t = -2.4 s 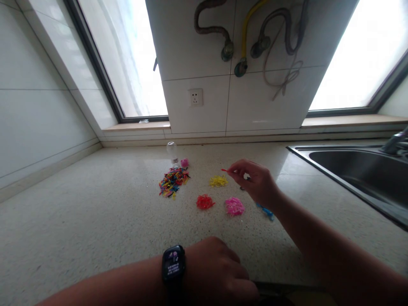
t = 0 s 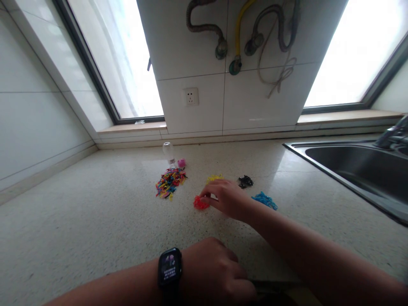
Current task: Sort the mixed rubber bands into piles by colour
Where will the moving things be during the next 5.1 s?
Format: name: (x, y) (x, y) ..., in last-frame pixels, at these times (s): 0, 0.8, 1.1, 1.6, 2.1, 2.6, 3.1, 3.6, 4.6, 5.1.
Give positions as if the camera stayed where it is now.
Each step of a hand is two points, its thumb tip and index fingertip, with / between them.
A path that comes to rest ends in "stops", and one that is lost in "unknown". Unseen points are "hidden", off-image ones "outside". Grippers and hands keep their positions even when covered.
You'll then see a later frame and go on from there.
left hand: (252, 305)/(239, 294) (251, 303)/(239, 292) (250, 305)/(238, 292) (228, 257)/(238, 256) (182, 183)/(181, 183) (183, 184)/(181, 183) (182, 184)/(180, 187) (184, 183)/(180, 186) (204, 196)/(202, 197) (215, 198)/(213, 203)
right hand: (202, 200)/(202, 200) (208, 221)/(206, 221) (210, 212)/(203, 213) (231, 179)/(226, 180) (237, 174)/(233, 175) (235, 177)/(232, 177) (233, 178)/(229, 178) (233, 178)/(229, 179) (229, 184)/(223, 184) (221, 192)/(217, 196)

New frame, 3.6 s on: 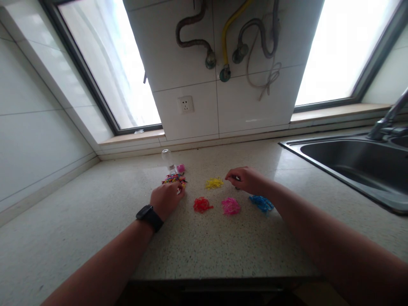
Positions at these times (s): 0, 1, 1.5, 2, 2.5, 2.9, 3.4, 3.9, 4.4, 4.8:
left hand: (184, 188)/(180, 191) (203, 199)/(202, 201) (212, 200)/(212, 205) (209, 197)/(208, 204) (208, 198)/(207, 204) (209, 200)/(209, 207) (211, 202)/(211, 207) (212, 202)/(211, 206) (213, 205)/(212, 207) (215, 210)/(212, 214)
right hand: (230, 180)/(226, 181) (226, 185)/(221, 186) (217, 193)/(214, 198) (216, 197)/(218, 199) (217, 202)/(218, 202) (217, 200)/(218, 199) (216, 200)/(218, 199) (216, 203)/(217, 201) stops

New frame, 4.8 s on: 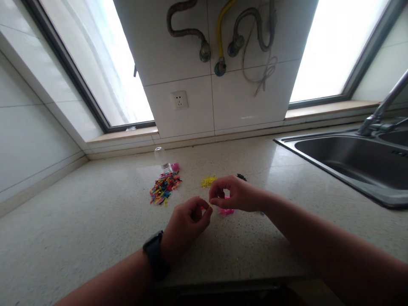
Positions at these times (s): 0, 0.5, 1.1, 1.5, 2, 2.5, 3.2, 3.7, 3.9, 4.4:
yellow rubber band: (210, 205) (208, 202) (208, 200) (210, 190) hidden hidden hidden hidden hidden hidden
left hand: (211, 210)/(208, 214) (209, 208)/(203, 215) (207, 205)/(203, 213) (204, 202)/(203, 202) (209, 215)/(210, 215) (209, 218)/(212, 218) (168, 180)/(170, 177) (163, 182)/(164, 180) (163, 180)/(164, 181) (169, 179)/(170, 179)
right hand: (211, 205)/(212, 203) (210, 201)/(211, 200) (208, 197)/(210, 198) (209, 192)/(211, 191) (218, 187)/(206, 179) (229, 177)/(215, 168) (233, 171)/(226, 168) (233, 172)/(226, 170) stops

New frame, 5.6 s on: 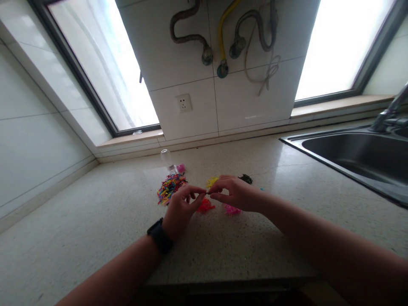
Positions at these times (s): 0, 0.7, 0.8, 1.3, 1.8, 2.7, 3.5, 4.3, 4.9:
black rubber band: (208, 193) (209, 193) (209, 192) (217, 179) (221, 175) (240, 169) (240, 172) stops
right hand: (211, 197)/(209, 197) (213, 193)/(212, 194) (214, 192)/(212, 193) (220, 178)/(214, 184) (224, 174)/(218, 181) (243, 169)/(243, 170) (244, 172)/(243, 173) stops

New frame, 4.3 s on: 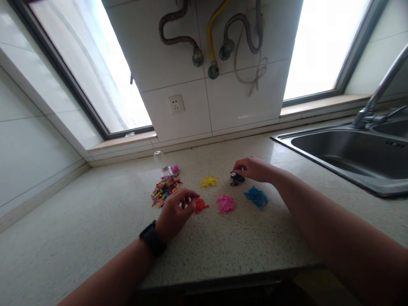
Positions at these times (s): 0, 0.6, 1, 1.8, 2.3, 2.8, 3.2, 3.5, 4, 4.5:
black rubber band: (233, 172) (232, 171) (231, 172) (205, 199) (204, 199) (204, 198) (217, 179) (235, 175) hidden hidden
left hand: (195, 199)/(198, 199) (196, 199)/(199, 199) (196, 199)/(199, 200) (202, 203)/(202, 202) (205, 206)/(202, 204) (201, 203)/(201, 202) (201, 204)/(201, 205) (201, 205)/(202, 205) (195, 199)/(201, 194) (168, 187)/(170, 182)
right hand: (236, 171)/(235, 172) (235, 171)/(235, 173) (234, 171)/(233, 172) (211, 200)/(209, 202) (209, 200)/(206, 201) (208, 198)/(207, 199) (221, 178)/(221, 179) (240, 173)/(240, 173) (237, 168)/(237, 170) (236, 168)/(236, 170)

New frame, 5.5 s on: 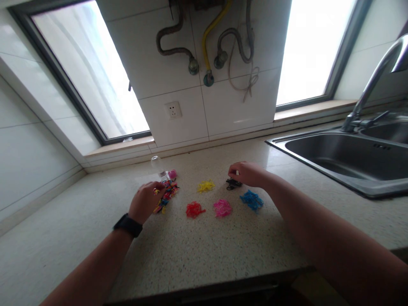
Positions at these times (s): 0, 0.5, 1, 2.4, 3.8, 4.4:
left hand: (165, 189)/(165, 189) (167, 190)/(167, 189) (167, 191)/(167, 189) (191, 198)/(192, 197) (194, 202)/(194, 200) (196, 202)/(195, 202)
right hand: (231, 175)/(231, 176) (230, 175)/(230, 177) (230, 176)/(230, 178) (211, 191)/(209, 192) (201, 202)/(199, 200) (201, 201)/(199, 199)

